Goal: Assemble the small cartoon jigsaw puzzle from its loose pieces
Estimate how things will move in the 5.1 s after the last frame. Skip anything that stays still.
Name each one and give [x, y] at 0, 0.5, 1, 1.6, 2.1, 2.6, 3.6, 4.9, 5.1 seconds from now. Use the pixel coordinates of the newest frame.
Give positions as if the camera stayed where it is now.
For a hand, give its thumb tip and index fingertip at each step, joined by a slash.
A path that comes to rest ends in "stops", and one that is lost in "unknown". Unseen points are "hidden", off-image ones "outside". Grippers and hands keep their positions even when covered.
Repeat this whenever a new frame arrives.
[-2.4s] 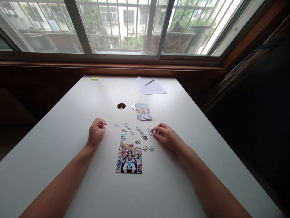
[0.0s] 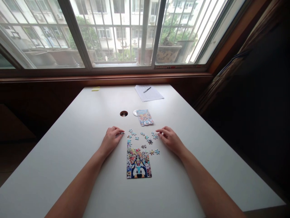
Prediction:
light blue edge puzzle piece: [137, 139] [137, 139] [137, 139] [137, 139] [137, 138] [135, 138] [131, 140] [137, 139] [137, 139]
blue patterned puzzle piece: [147, 137] [147, 137] [147, 137] [143, 139] hidden hidden hidden [136, 143] [136, 143]
left hand: [122, 134]/[124, 133] [122, 135]/[125, 133] [122, 136]/[125, 135] [127, 142]/[129, 141] [127, 143]/[130, 141] [127, 141]/[130, 140] [129, 140]/[130, 139] [126, 139]/[128, 136] [126, 139]/[128, 137]
right hand: [159, 134]/[155, 132] [158, 135]/[155, 133] [148, 141]/[147, 137] [143, 143]/[141, 140] [139, 140]/[135, 137] [137, 138]/[137, 138] [133, 142]/[130, 139] [141, 137]/[139, 137] [139, 136]/[136, 134]

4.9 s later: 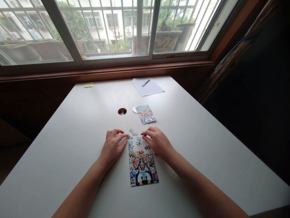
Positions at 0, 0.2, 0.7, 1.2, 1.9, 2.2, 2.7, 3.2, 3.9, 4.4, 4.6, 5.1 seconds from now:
sky blue puzzle piece: [135, 134] [135, 134] [135, 134] [136, 136] [133, 141] stops
blue patterned puzzle piece: [139, 143] [139, 143] [139, 143] [139, 143] hidden hidden hidden hidden [143, 139] stops
left hand: [127, 140]/[129, 136] [126, 140]/[129, 137] [125, 140]/[128, 139] [127, 141]/[129, 140] [129, 144]/[131, 142] [129, 144]/[131, 142] [129, 145]/[134, 143] [130, 147]/[133, 144] [130, 147]/[136, 144] [129, 146]/[134, 143] [126, 143]/[132, 140] [115, 136]/[120, 136]
right hand: [143, 137]/[141, 136] [141, 135]/[138, 133] [136, 135]/[134, 134] [138, 137]/[137, 135] [137, 140]/[135, 141] [135, 140]/[133, 142] [136, 140]/[134, 141] [143, 141]/[141, 141] [143, 142]/[141, 140] [153, 135]/[151, 137] [157, 133]/[155, 135] [166, 130]/[163, 131]

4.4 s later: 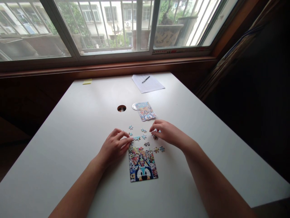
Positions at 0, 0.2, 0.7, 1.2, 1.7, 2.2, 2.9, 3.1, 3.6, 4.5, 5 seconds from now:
left hand: [129, 143]/[134, 139] [125, 139]/[131, 136] [114, 132]/[119, 133] [110, 136]/[114, 137] [110, 135]/[114, 137] [110, 136]/[114, 137] [111, 136]/[114, 138] [112, 135]/[116, 138] [124, 142]/[134, 141] [126, 143]/[135, 140] [127, 143]/[135, 140]
right hand: [153, 132]/[150, 134] [157, 130]/[155, 132] [166, 127]/[163, 128] [165, 128]/[163, 128] [165, 129]/[163, 129] [165, 129]/[163, 129] [164, 129]/[162, 129] [161, 128]/[158, 130] [145, 137]/[143, 137] [140, 139]/[138, 138] [139, 139]/[139, 137]

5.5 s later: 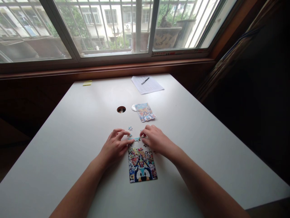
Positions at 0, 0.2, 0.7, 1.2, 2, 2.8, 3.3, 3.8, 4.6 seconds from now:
light blue edge puzzle piece: [137, 139] [137, 139] [137, 139] [137, 139] [144, 137] [144, 137] [143, 136] stops
left hand: [127, 144]/[134, 141] [127, 144]/[134, 141] [126, 144]/[134, 141] [126, 144]/[134, 141] [124, 140]/[132, 137] [118, 134]/[124, 133] [124, 142]/[132, 140] [125, 143]/[134, 141] [115, 133]/[120, 130]
right hand: [143, 138]/[141, 137] [139, 143]/[139, 139] [140, 141]/[140, 139] [140, 140]/[138, 139] [149, 138]/[148, 139] [152, 133]/[151, 134] [145, 137]/[142, 138] [143, 140]/[140, 138] [161, 123]/[156, 124]

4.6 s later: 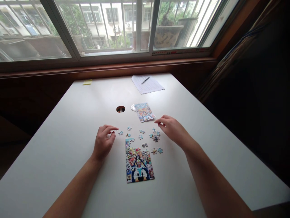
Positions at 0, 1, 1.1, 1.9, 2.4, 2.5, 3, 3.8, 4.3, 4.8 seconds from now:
light blue edge puzzle piece: [140, 137] [140, 137] [140, 137] [140, 137] [140, 137] [140, 137] [141, 137] [136, 139] stops
small turquoise puzzle piece: [154, 130] [149, 131] [147, 132] [147, 131] [147, 131] [147, 131] hidden hidden hidden hidden
left hand: [113, 132]/[118, 130] [114, 133]/[119, 132] [114, 133]/[119, 132] [115, 133]/[119, 133] [115, 133]/[119, 133] [115, 133]/[119, 133] [120, 137]/[126, 136] [127, 145]/[133, 141] stops
right hand: [160, 123]/[155, 124] [150, 131]/[149, 130] [149, 131]/[148, 131] [160, 133]/[156, 132] [158, 130]/[156, 130] [157, 129]/[153, 129] [140, 138]/[140, 137] [138, 140]/[136, 137] stops

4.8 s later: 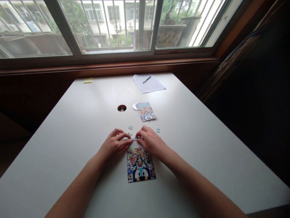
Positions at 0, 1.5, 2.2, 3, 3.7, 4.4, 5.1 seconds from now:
pale blue puzzle piece: [143, 131] [143, 131] [143, 131] [143, 131] [143, 131] [143, 136] [142, 137]
left hand: [128, 144]/[134, 141] [123, 137]/[128, 134] [115, 131]/[119, 128] [119, 133]/[123, 131] [120, 134]/[123, 132] [121, 134]/[123, 132] [119, 133]/[123, 130]
right hand: [138, 140]/[137, 138] [147, 133]/[144, 135] [142, 141]/[136, 141] [147, 133]/[137, 127] [148, 131]/[144, 130] [145, 135]/[143, 135] [145, 138]/[144, 137]

